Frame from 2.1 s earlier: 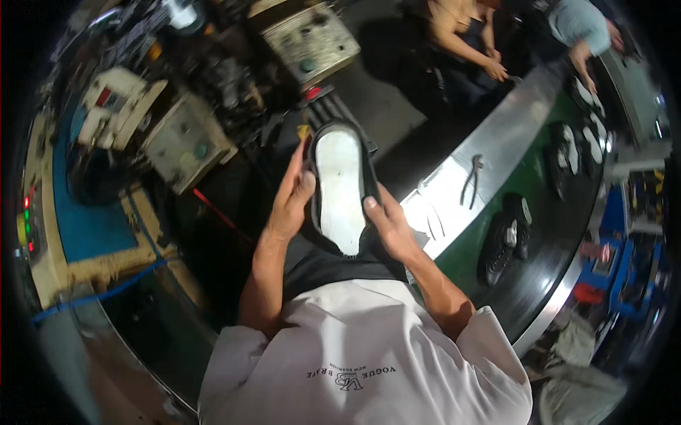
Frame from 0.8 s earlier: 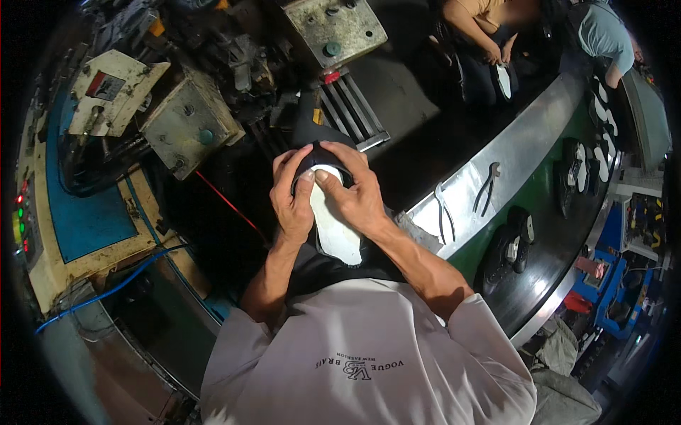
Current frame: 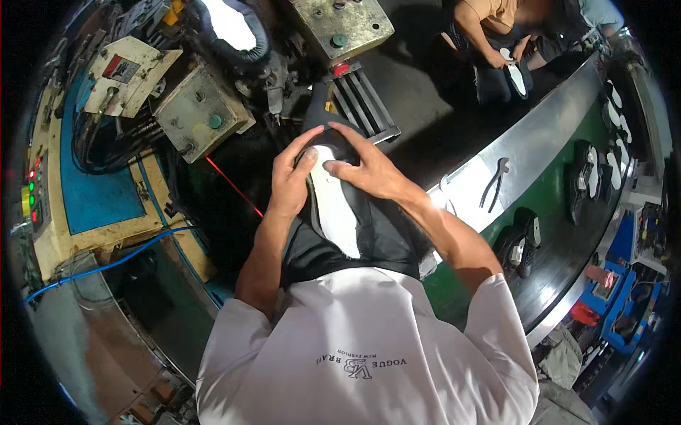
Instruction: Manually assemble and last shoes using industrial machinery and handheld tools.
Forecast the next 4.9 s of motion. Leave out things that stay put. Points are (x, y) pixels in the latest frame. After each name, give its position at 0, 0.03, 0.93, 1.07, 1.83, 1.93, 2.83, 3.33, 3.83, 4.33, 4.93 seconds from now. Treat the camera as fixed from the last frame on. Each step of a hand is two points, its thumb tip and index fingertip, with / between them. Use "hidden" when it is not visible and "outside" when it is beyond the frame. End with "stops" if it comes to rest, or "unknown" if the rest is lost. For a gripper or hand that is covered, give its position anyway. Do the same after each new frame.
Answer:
black shoe with white insole: (334, 202) (337, 202) (341, 188) (341, 191) (342, 156) (358, 124) (208, 12) outside outside outside outside
black shoe with white insole: (231, 25) (231, 25) (231, 25) (231, 25) (231, 25) (231, 25) (229, 226) (247, 189) (268, 161) (233, 211) hidden
left hand: (316, 153)/(320, 130) (320, 152)/(323, 130) (341, 196)/(326, 168) (338, 209)/(332, 183) (245, 102)/(246, 93) (216, 45)/(220, 45) (203, 230)/(244, 211) (222, 186)/(257, 175) (247, 154)/(274, 148) (229, 253)/(242, 234) (168, 253)/(166, 246)
right hand: (326, 172)/(330, 127) (327, 170)/(331, 127) (354, 202)/(366, 167) (355, 227)/(362, 179) (372, 229)/(350, 195) (377, 210)/(362, 173) (241, 71)/(211, 40) (224, 39)/(199, 13) (199, 17)/outside (264, 54)/(235, 34) (440, 178)/(437, 164)

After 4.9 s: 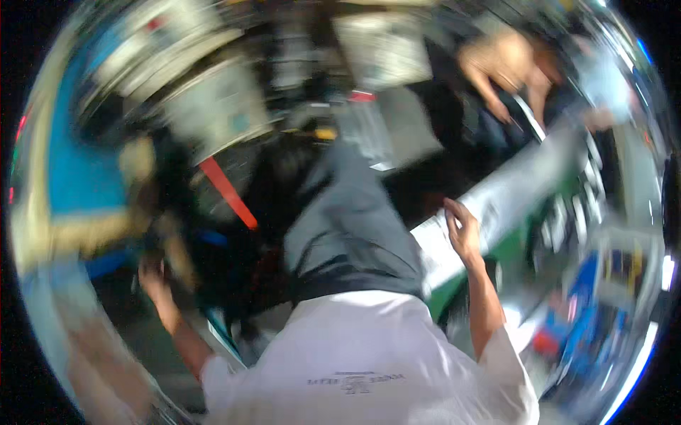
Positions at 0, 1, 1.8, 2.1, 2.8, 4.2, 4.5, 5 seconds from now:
black shoe with white insole: outside outside outside outside outside (310, 15) (297, 21) (264, 217)
black shoe with white insole: hidden (409, 317) (409, 225) (389, 233) (377, 206) (425, 148) (384, 8) outside
left hand: (151, 253)/(148, 244) (360, 165)/(362, 158) (396, 179)/(390, 150) (365, 184)/(368, 156) (355, 152)/(344, 156) (279, 22)/(280, 19) (283, 24)/(279, 10) (221, 209)/(259, 195)
right hand: (449, 213)/(447, 200) (435, 325)/(429, 328) (401, 250)/(418, 220) (380, 196)/(391, 162) (361, 262)/(364, 221) (413, 221)/(413, 180) (375, 115)/(364, 54) (297, 72)/(288, 25)

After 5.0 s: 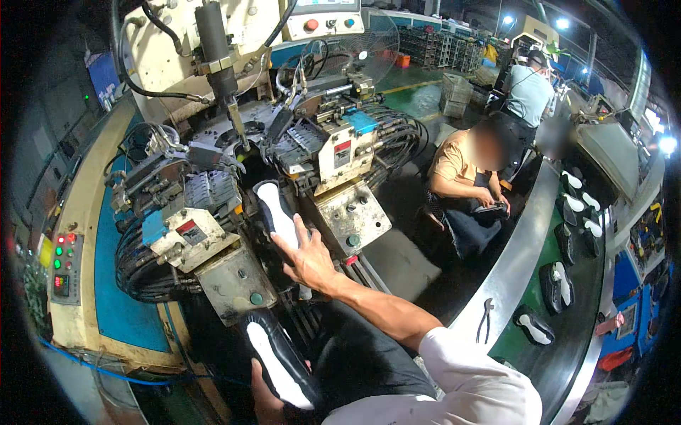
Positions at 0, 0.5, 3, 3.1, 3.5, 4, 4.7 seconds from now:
black shoe with white insole: (279, 361) (291, 377) hidden hidden hidden hidden hidden
black shoe with white insole: (277, 216) (269, 217) (287, 196) stops
black shoe with white insole: (497, 382) (497, 382) (497, 382) (497, 382) (483, 399) (501, 373) (378, 340)
left hand: (251, 360)/(278, 352) (269, 378)/(291, 371) (266, 350)/(267, 342) (311, 334)/(316, 327) (356, 330)/(355, 323) (414, 342)/(415, 330) (363, 351)/(364, 334)
right hand: (288, 265)/(273, 234) (283, 262)/(269, 236) (492, 348)/(497, 342) (510, 385)/(517, 381) (473, 415)/(494, 403) (493, 370)/(492, 374) (398, 336)/(392, 340)

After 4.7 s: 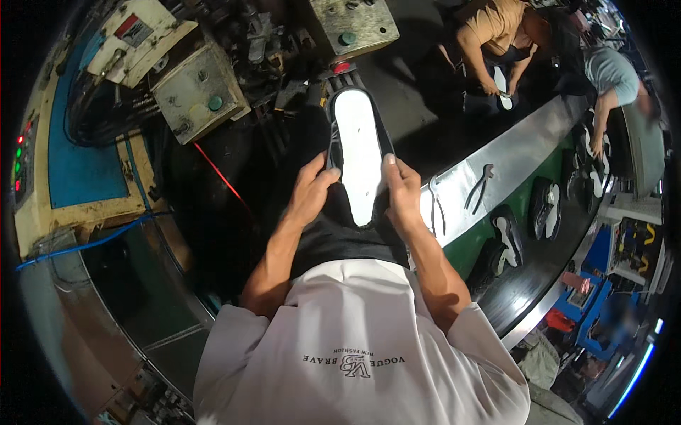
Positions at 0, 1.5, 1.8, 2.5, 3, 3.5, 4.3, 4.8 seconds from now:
black shoe with white insole: outside outside outside outside outside outside outside (211, 23)
black shoe with white insole: (358, 156) (337, 172) (342, 177) (355, 185) (349, 181) (351, 164) (363, 124) outside
left hand: (336, 172)/(342, 150) (317, 138)/(320, 120) (322, 145)/(333, 121) (324, 141)/(332, 124) (338, 143)/(334, 123) (339, 194)/(331, 163) (292, 97)/(293, 93) (202, 37)/(232, 30)
right hand: (385, 161)/(375, 165) (325, 154)/(333, 118) (354, 149)/(348, 113) (341, 158)/(343, 117) (336, 159)/(345, 119) (361, 227)/(366, 173) (367, 208)/(359, 170) (295, 45)/(282, 2)

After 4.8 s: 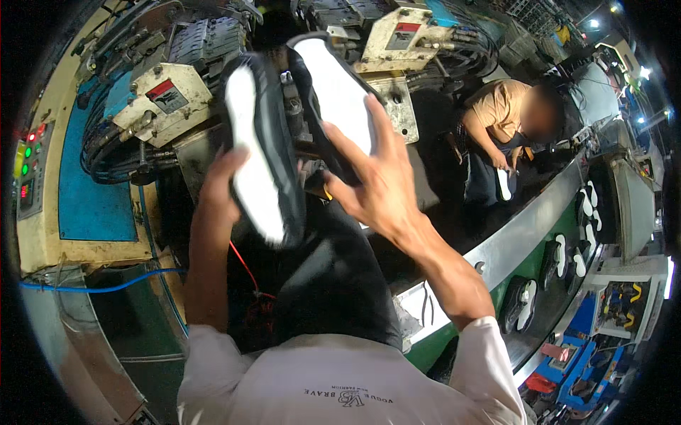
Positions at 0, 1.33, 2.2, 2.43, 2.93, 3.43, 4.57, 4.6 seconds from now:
black shoe with white insole: (261, 151) (258, 286) (278, 300) (279, 290) (274, 268) (286, 246) hidden hidden
black shoe with white insole: (336, 101) (271, 127) (301, 88) (292, 72) (276, 29) hidden (269, 41) (269, 41)
left hand: (244, 145)/(271, 132) (233, 277)/(247, 274) (252, 285)/(270, 284) (259, 274)/(275, 278) (257, 254)/(274, 258) (272, 240)/(278, 230) (177, 267)/(176, 258) (184, 262)/(185, 253)
right hand: (335, 179)/(330, 129) (281, 207)/(291, 192) (288, 153)/(289, 106) (276, 144)/(279, 97) (257, 77)/(265, 42) (271, 100)/(284, 63) (381, 265)/(378, 256) (391, 268)/(390, 258)

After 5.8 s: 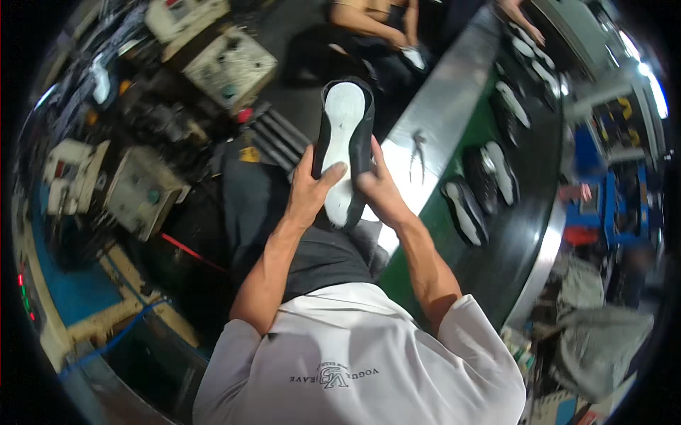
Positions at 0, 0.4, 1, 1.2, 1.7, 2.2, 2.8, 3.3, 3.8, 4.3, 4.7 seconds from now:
black shoe with white insole: (101, 79) (101, 79) (101, 79) (101, 79) (101, 79) (101, 79) (101, 79) (101, 79) (132, 107) (95, 211) (142, 280)
black shoe with white insole: (345, 152) (253, 215) (245, 225) (246, 225) (252, 223) (256, 223) (257, 225) (254, 213) (244, 153) (116, 97) (120, 104)
left hand: (334, 163)/(326, 145) (225, 186)/(222, 174) (209, 194)/(209, 177) (210, 193)/(212, 179) (212, 198)/(217, 177) (221, 197)/(219, 181) (231, 198)/(224, 182) (229, 191)/(221, 182) (128, 136)/(135, 131) (106, 233)/(127, 202) (159, 293)/(173, 272)
right hand: (357, 170)/(365, 139) (255, 225)/(267, 186) (225, 207)/(229, 171) (226, 208)/(227, 173) (232, 196)/(233, 172) (231, 201)/(234, 174) (241, 189)/(241, 172) (299, 251)/(264, 243) (277, 216)/(249, 186) (145, 139)/(118, 118) (143, 138)/(122, 122)

